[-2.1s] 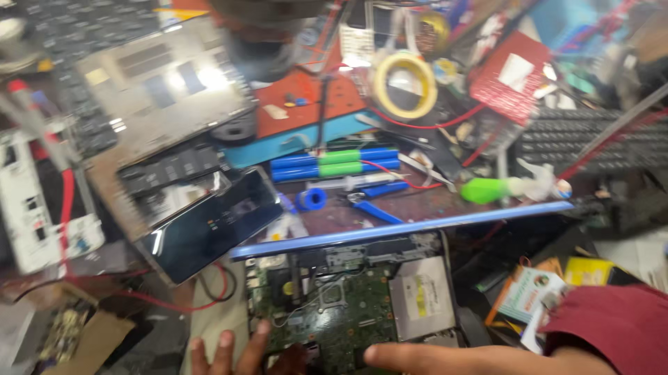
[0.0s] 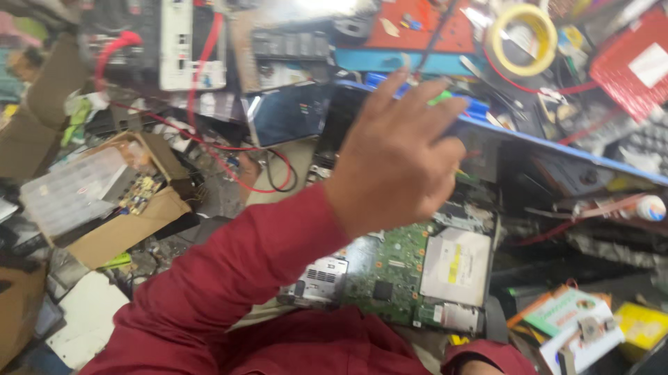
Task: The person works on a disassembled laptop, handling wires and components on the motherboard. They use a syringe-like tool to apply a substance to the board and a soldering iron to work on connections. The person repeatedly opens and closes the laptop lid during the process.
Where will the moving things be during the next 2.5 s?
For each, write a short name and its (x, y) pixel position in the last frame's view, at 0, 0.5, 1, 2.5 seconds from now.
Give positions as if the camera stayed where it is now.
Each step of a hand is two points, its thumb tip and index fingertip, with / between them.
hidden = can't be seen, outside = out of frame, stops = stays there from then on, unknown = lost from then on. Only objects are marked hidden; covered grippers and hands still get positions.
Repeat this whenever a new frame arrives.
blue laptop with exposed motherboard: (417, 224) (433, 246) stops
small bundle of multicolored wires: hidden (423, 321) (402, 335) hidden
left hand: (445, 173)/(434, 165) (421, 297)/(415, 285) (404, 300)/(396, 297) (390, 267)/(384, 269)

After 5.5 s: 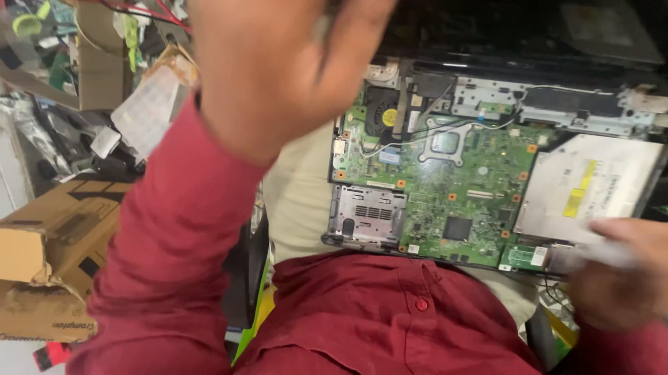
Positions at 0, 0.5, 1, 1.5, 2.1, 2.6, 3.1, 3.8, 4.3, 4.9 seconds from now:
blue laptop with exposed motherboard: (491, 125) (487, 71) stops
flux paste syringe: (605, 253) (474, 116) (405, 8) (387, 72) (374, 72) (373, 71) (421, 91) (480, 83) (494, 80) (490, 80)
small bundle of multicolored wires: hidden (318, 124) (325, 114) (343, 119) (348, 121) (348, 122) (338, 125) (333, 125) (331, 129) (333, 130)
left hand: (347, 11)/(335, 8) (328, 125)/(318, 122) (335, 115)/(323, 114) (344, 125)/(337, 122) (345, 128)/(340, 124) (344, 129)/(341, 123) (337, 126)/(331, 124) (336, 122)/(333, 117) (335, 128)/(324, 122) (334, 132)/(327, 123)
right hand: (552, 226)/(559, 224) (545, 111)/(535, 126) outside/(406, 47) (462, 15)/(457, 57) (439, 9)/(436, 54) (446, 12)/(436, 57) (586, 56)/(506, 87) (598, 50)/(463, 109) (624, 40)/(481, 102) (609, 41)/(477, 103)

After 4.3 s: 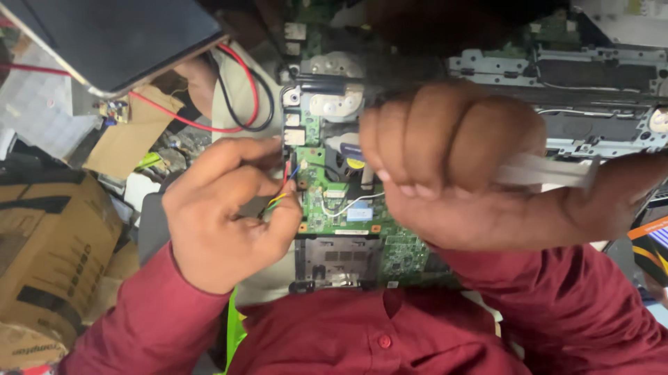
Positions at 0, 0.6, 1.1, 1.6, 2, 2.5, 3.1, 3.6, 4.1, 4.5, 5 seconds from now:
blue laptop with exposed motherboard: (470, 83) (470, 83) (470, 83) (470, 83) (470, 83) (470, 83) (470, 83) (470, 83) (470, 83) (470, 83) (501, 111)
flux paste syringe: (501, 170) (493, 161) (458, 144) (481, 140) (457, 148) (451, 147) (461, 148) (447, 151) (464, 170) (366, 215) (286, 251)
small bundle of multicolored wires: (281, 193) (283, 194) (290, 185) (283, 180) (283, 177) (279, 178) (279, 184) (275, 189) (259, 191) hidden hidden
left hand: (285, 189)/(269, 186) (285, 195)/(274, 186) (286, 192)/(282, 185) (280, 189)/(278, 183) (277, 187)/(270, 183) (274, 185)/(268, 183) (275, 191)/(267, 188) (278, 190)/(264, 189) (268, 190)/(255, 191) (302, 248)/(295, 218) (306, 226)/(291, 229)
right hand: outside/(483, 205) outside/(474, 192) outside/(496, 174) outside/(505, 171) outside/(493, 184) outside/(489, 183) outside/(494, 182) outside/(484, 196) outside/(472, 210) (322, 362)/(311, 314) unknown

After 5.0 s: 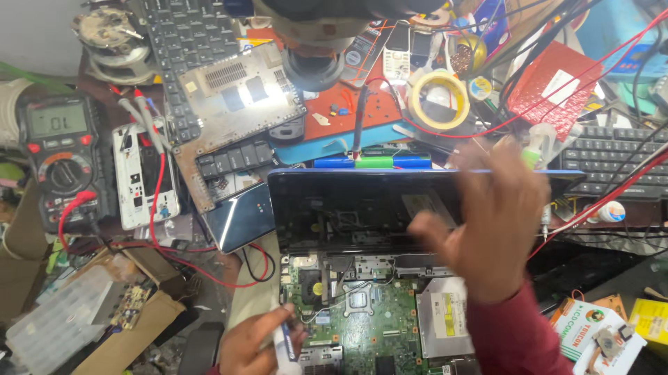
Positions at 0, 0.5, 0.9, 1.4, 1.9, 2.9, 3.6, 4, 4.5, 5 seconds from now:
blue laptop with exposed motherboard: (381, 260) (403, 296) (408, 313) (401, 314) (409, 295) (416, 288) (410, 292) (408, 298) (414, 289) (414, 289)
flux paste syringe: (286, 352) (205, 360) outside (150, 316) (246, 306) (305, 287) (293, 291) (274, 290) (223, 279) (217, 284)
small bundle of multicolored wires: hidden hidden outside (198, 338) (288, 259) hidden hidden hidden (267, 248) (259, 245)
left hand: (297, 340)/(290, 327) (220, 368)/(219, 324) (138, 372)/(193, 351) (224, 317)/(198, 276) (295, 257)/(257, 215) (304, 254)/(291, 250) (295, 260)/(282, 256) (297, 254)/(282, 246) (279, 250)/(244, 209) (273, 252)/(240, 218)
right hand: (411, 219)/(442, 176) (471, 298)/(469, 278) (470, 335)/(475, 310) (451, 334)/(469, 309) (454, 319)/(472, 281) (462, 300)/(479, 281) (462, 309)/(472, 281) (457, 318)/(475, 286) (391, 373)/(391, 345) (405, 360)/(404, 338)

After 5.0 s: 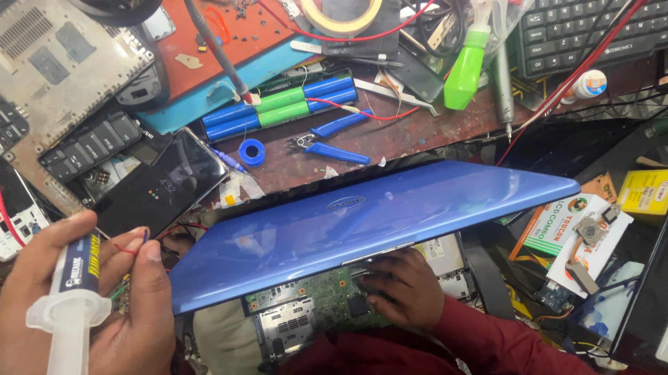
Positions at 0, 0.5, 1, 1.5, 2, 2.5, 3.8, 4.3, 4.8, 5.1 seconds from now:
blue laptop with exposed motherboard: (350, 240) (350, 240) (350, 240) (350, 240) (350, 240) (350, 240) (339, 236) (346, 213) (349, 201) (349, 201)
flux paste syringe: (71, 309) (92, 302) (88, 286) (111, 292) (115, 286) (113, 288) (134, 262) (117, 288) (105, 307) (100, 315)
small bundle of multicolored wires: (127, 246) (145, 246) (144, 247) (160, 238) (152, 232) (153, 234) hidden hidden hidden (153, 319)
curved metal tweezers: (396, 96) (396, 96) (396, 96) (379, 90) (389, 93) (389, 82) (412, 327) (410, 328) (391, 306) (303, 262)
left hand: (149, 249)/(88, 223) (158, 255)/(108, 218) (151, 252)/(98, 232) (170, 243)/(114, 209) (166, 235)/(126, 216) (166, 235)/(125, 214) (113, 235)/(100, 217) unknown
right hand: (371, 298)/(365, 279) (549, 161)/(546, 150) (425, 118)/(438, 107) (408, 110)/(416, 102) (413, 111)/(420, 99) (422, 104)/(434, 95) (375, 333)/(381, 317) (376, 332)/(381, 316) (368, 307)/(372, 291) (304, 267)/(300, 254)

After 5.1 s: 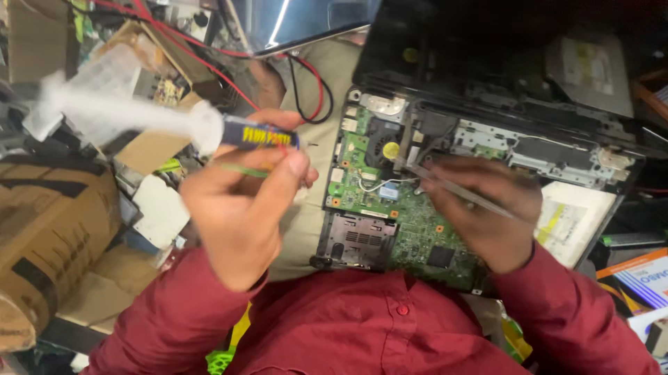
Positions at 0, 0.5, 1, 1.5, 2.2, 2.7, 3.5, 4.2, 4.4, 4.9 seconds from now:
flux paste syringe: (198, 125) (258, 114) (266, 112) (283, 114) (284, 108) (287, 107) (290, 104) stops
small bundle of multicolored wires: (261, 167) (282, 164) (290, 161) (298, 164) (300, 160) stops
curved metal tweezers: (464, 194) (445, 168) (431, 168) (428, 169) (435, 162) stops
left hand: (296, 158)/(293, 151) (314, 179)/(309, 173) (313, 182)/(311, 180) (321, 182)/(322, 173) (320, 176)/(320, 169) (322, 175)/(320, 166) stops
right hand: (427, 190)/(435, 174) (399, 156)/(404, 144) (389, 156)/(396, 142) (386, 158)/(390, 144) (386, 154)/(390, 141) (387, 151)/(393, 140) (390, 150)/(396, 139) (391, 155)/(395, 142) stops

